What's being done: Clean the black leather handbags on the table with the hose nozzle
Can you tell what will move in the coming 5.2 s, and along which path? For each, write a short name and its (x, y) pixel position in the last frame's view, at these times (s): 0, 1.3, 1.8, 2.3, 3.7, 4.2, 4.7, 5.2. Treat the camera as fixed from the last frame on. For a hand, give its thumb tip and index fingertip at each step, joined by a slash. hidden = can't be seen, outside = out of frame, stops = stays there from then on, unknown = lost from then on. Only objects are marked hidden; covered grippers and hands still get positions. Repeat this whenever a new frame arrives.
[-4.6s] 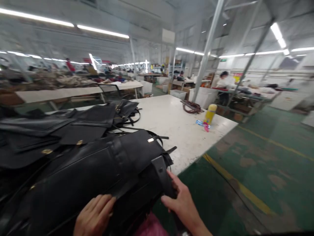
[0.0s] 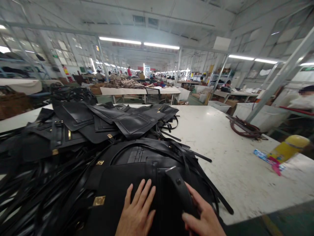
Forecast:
black hose nozzle: (182, 191) hidden hidden (153, 205) (205, 231) outside (166, 186) (164, 152)
black leather handbag: (145, 193) hidden hidden (109, 205) (116, 197) (115, 197) (109, 206) (107, 212)

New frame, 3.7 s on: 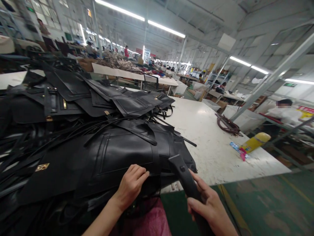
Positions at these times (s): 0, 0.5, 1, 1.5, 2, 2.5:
black hose nozzle: (185, 178) (162, 183) (159, 152) (160, 127) (161, 154) (166, 156)
black leather handbag: (115, 157) (115, 157) (110, 162) (108, 165) (110, 169) (111, 170)
left hand: (145, 177)/(150, 175) (143, 177)/(147, 178) (143, 179)/(146, 183) (141, 182)/(144, 188) (143, 188)/(147, 193) (141, 190)/(146, 195)
right hand: (188, 199)/(188, 171) (166, 208)/(162, 174) (155, 150)/(156, 139) (155, 124)/(157, 117) (157, 149)/(156, 143) (161, 154)/(161, 141)

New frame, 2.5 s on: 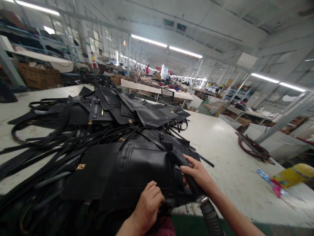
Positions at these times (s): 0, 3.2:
black hose nozzle: (185, 169) (130, 224)
left hand: (160, 199)/(164, 206) (151, 209)/(155, 203)
right hand: (181, 166)/(180, 153) outside/(137, 202)

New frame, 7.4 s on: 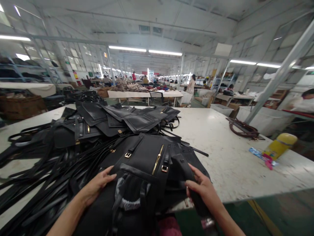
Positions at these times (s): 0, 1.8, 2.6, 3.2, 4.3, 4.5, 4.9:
black hose nozzle: (189, 177) (151, 145) (208, 166) (195, 178) (171, 177) (160, 181) (149, 177)
black leather handbag: hidden (148, 176) (108, 106) (131, 114) stops
black leather handbag: (142, 154) (142, 154) (142, 154) (155, 152) (150, 161) (150, 161) (145, 162)
right hand: (186, 182)/(186, 164) (144, 144)/(146, 136) (207, 168)/(207, 156) (196, 181)/(191, 167) (173, 188)/(169, 167) (161, 190)/(155, 170) (148, 183)/(145, 168)

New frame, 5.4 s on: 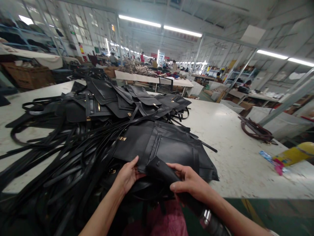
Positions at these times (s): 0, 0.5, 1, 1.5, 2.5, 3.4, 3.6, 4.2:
black hose nozzle: (166, 174) (159, 176) (148, 187) (160, 171) (162, 174) (165, 168) (175, 158) (182, 162)
black leather handbag: (159, 149) (159, 151) (159, 153) (159, 150) (159, 149) (158, 149) (158, 150) (157, 156)
left hand: (141, 158)/(144, 160) (140, 170)/(142, 169) (129, 168)/(137, 174) (140, 175)/(141, 170) (146, 166)/(146, 165) (145, 170)/(145, 170) (141, 170)/(140, 173) (146, 173)/(144, 162)
right hand: (172, 189)/(164, 166) (166, 196)/(159, 169) (154, 214)/(148, 179) (161, 186)/(160, 161) (164, 194)/(163, 165) (166, 176)/(163, 157) (172, 167)/(173, 148) (183, 168)/(178, 152)

